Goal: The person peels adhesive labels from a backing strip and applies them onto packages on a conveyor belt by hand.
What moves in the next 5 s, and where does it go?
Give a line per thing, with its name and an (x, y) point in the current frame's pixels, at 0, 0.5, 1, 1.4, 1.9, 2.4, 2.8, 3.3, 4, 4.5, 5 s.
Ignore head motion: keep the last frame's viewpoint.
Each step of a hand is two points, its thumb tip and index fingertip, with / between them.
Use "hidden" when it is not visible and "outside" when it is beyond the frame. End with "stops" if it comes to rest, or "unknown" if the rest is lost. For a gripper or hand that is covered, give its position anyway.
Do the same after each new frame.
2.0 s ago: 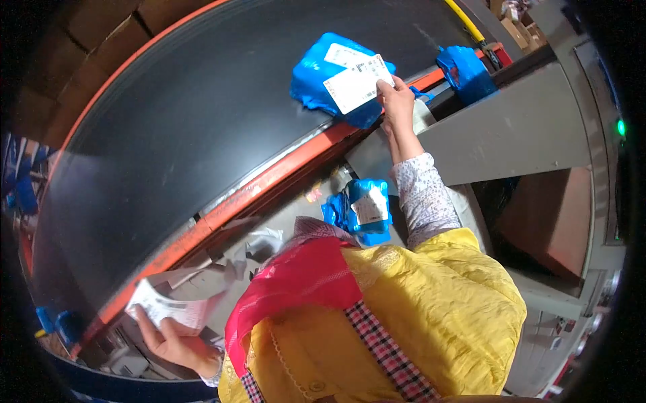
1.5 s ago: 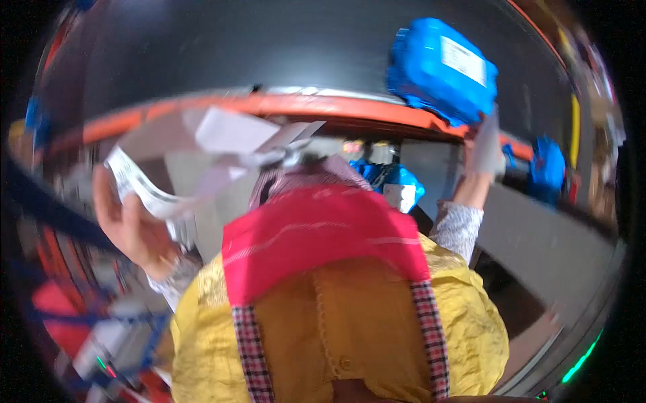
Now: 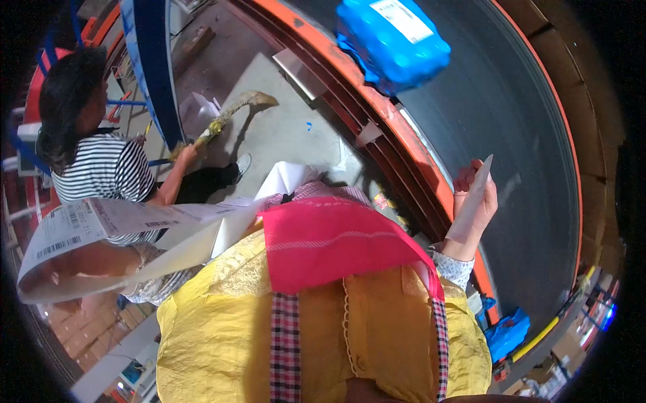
long backing strip of labels: (96, 232) (251, 118) (384, 120) (408, 135) (412, 136) (395, 132) (388, 120) (374, 212) (283, 150) (273, 356) (255, 276)
white shipping label: (472, 199) (538, 266) (521, 291) (527, 278) (541, 294) (545, 264) (531, 236) hidden hidden hidden hidden
white shipping label: hidden hidden hidden hidden hidden hidden hidden hidden (513, 259) (500, 255) (490, 256)
left hand: (177, 143)/(167, 103) (203, 84)/(194, 41) (334, 92)/(373, 70) (379, 116)/(407, 100) (386, 116)/(410, 105) (397, 96)/(409, 81) (378, 114)/(386, 90) (373, 216)/(386, 181) (183, 128)/(182, 108) (230, 355)/(188, 346) (259, 262)/(237, 224)
right hand: (491, 173)/(475, 163) (501, 224)/(496, 214) (495, 255)/(495, 247) (509, 270)/(512, 269) (538, 295)/(544, 298) (533, 250)/(540, 256) (517, 240)/(523, 254) (388, 220)/(393, 206) (510, 289)/(518, 277) (515, 274)/(523, 259) (506, 271)/(513, 257)

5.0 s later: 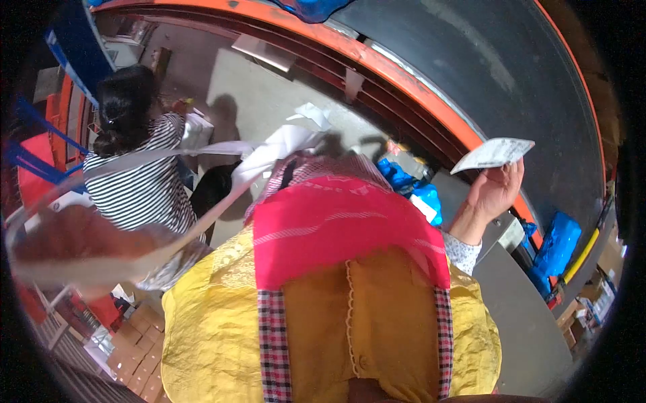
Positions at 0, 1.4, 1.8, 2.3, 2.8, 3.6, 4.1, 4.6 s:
long backing strip of labels: (151, 217) (297, 123) (298, 127) (291, 123) (275, 118) (183, 201) (141, 151) (273, 165)
white shipping label: (493, 154) (540, 188) (562, 191) (552, 167) (529, 124) outside stops
white shipping label: hidden hidden hidden hidden hidden hidden (418, 230) (446, 227)
left hand: (158, 204)/(115, 171) (285, 128)/(295, 100) (286, 131)/(292, 98) (278, 127)/(285, 98) (267, 126)/(273, 97) (193, 197)/(198, 191) (130, 151)/(123, 124) (257, 190)/(265, 136)
right hand: (514, 165)/(518, 148) (548, 212)/(549, 209) (560, 202)/(556, 207) (546, 147)/(559, 152) (496, 109)/(520, 110) (207, 215)/(196, 201) (499, 238)/(507, 208) (485, 221)/(488, 199)

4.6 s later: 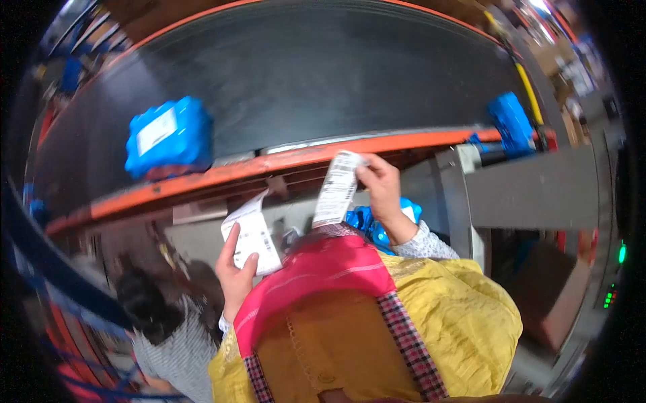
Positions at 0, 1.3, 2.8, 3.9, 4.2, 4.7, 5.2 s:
long backing strip of labels: (252, 237) (262, 252) (249, 256) (212, 249) (208, 252) (268, 206) (287, 188)
white shipping label: (337, 188) (331, 196) (342, 95) (162, 141) stops
white shipping label: hidden hidden hidden (249, 244) (317, 180) (391, 155) (418, 180)
left hand: (254, 254)/(239, 227) (264, 262)/(255, 235) (247, 260)/(236, 236) (214, 258)/(207, 251) (200, 264)/(178, 250) (265, 219)/(249, 191) (277, 204)/(272, 177)
right hand: (360, 167)/(353, 158) (348, 167)/(343, 166) (342, 112)/(352, 89) (306, 195)/(298, 187) (361, 158)/(361, 145) (396, 156)/(395, 148) (419, 179)/(420, 171)

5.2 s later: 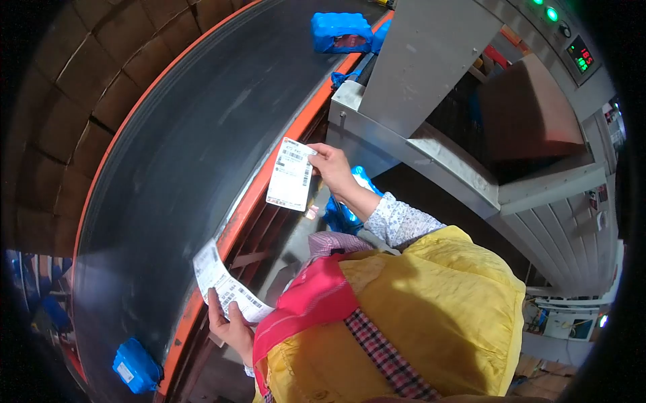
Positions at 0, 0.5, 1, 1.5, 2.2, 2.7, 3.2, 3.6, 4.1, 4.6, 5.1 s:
long backing strip of labels: (227, 285) (233, 290) (220, 275) (213, 267) (221, 273) (215, 270) (271, 300) (249, 247) (223, 211) (259, 187) (262, 168)
white shipping label: (292, 174) (308, 184) (328, 186) (287, 178) (228, 154) (194, 277) (194, 277) (194, 277) (194, 277) (194, 277) hidden
white shipping label: hidden hidden hidden hidden hidden hidden hidden hidden (331, 191) (325, 164) (331, 123)
left hand: (234, 304)/(210, 291) (232, 303)/(212, 285) (237, 303)/(214, 281) (229, 302)/(203, 279) (232, 295)/(207, 275) (215, 280)/(195, 263) (267, 288)/(266, 273) (233, 250)/(237, 246) (243, 220)/(228, 208) (263, 195)/(258, 189) (268, 176)/(265, 172)
right hand: (308, 158)/(302, 151) (320, 165)/(314, 159) (342, 167)/(339, 159) (314, 153)/(313, 143) (224, 147)/(225, 120) (219, 259)/(212, 243) (273, 299)/(269, 294) (295, 249)/(292, 244) (347, 180)/(345, 172) (333, 150)/(336, 142) (342, 113)/(349, 107)

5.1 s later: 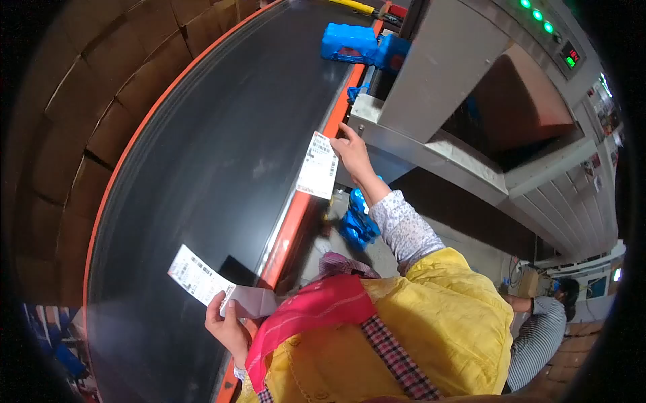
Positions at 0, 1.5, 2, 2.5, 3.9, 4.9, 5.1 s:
long backing strip of labels: (217, 287) (245, 216) (206, 236) (193, 208) (267, 239) (268, 266) (251, 274)
white shipping label: (319, 164) (298, 69) (298, 69) (298, 69) (298, 69) hidden hidden
white shipping label: hidden hidden (205, 184) (204, 140) hidden (292, 154) (292, 154)
blue shrink-wrapped package: (394, 51) (394, 51) (372, 41) (354, 40) (291, 162) stops
left hand: (231, 300)/(225, 293) (259, 198)/(233, 185) (223, 233)/(211, 227) (231, 209)/(199, 196) (259, 218)/(258, 199) (277, 275)/(265, 245) (222, 259)/(212, 233)
right hand: (333, 139)/(342, 123) (267, 184)/(246, 171) (373, 46)/(389, 50) (311, 48)/(320, 47) (303, 28)/(304, 25) (296, 266)/(287, 277) (338, 302)/(334, 307)

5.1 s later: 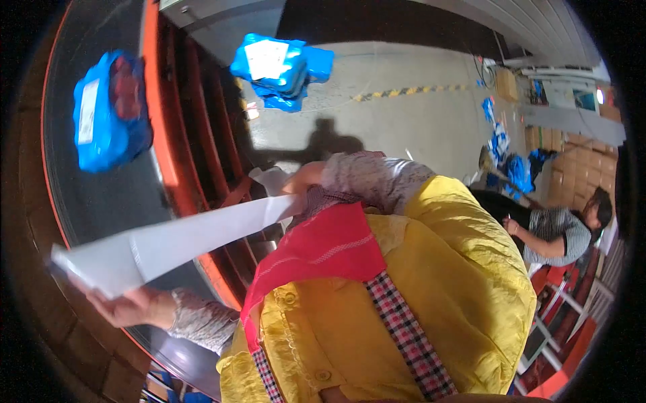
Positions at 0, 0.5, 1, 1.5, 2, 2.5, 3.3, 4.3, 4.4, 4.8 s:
long backing strip of labels: (172, 242) (379, 152) (480, 95) (417, 98) (417, 98) hidden hidden hidden hidden hidden
loose white label sheets: (265, 58) (265, 58) (272, 51) (272, 53) (273, 87) (272, 119) (276, 176) (279, 194) (279, 197) (298, 182)
left hand: (93, 291)/(77, 270) (311, 75)/(301, 71) (290, 73)/(285, 71) (275, 54)/(266, 48) (266, 89)/(270, 84) (266, 146)/(270, 139) (245, 202)/(245, 200) (246, 206)/(246, 197) (261, 213)/(240, 198) (313, 189)/(282, 156)
right hand: (281, 196)/(285, 203) (461, 124)/(461, 124) (510, 114)/(512, 110) (366, 155)/(364, 145) (295, 90)/(300, 88) (302, 122)/(303, 125) (348, 175)/(324, 174) (276, 187)/(276, 190) (274, 189)/(276, 191) (323, 185)/(313, 175)

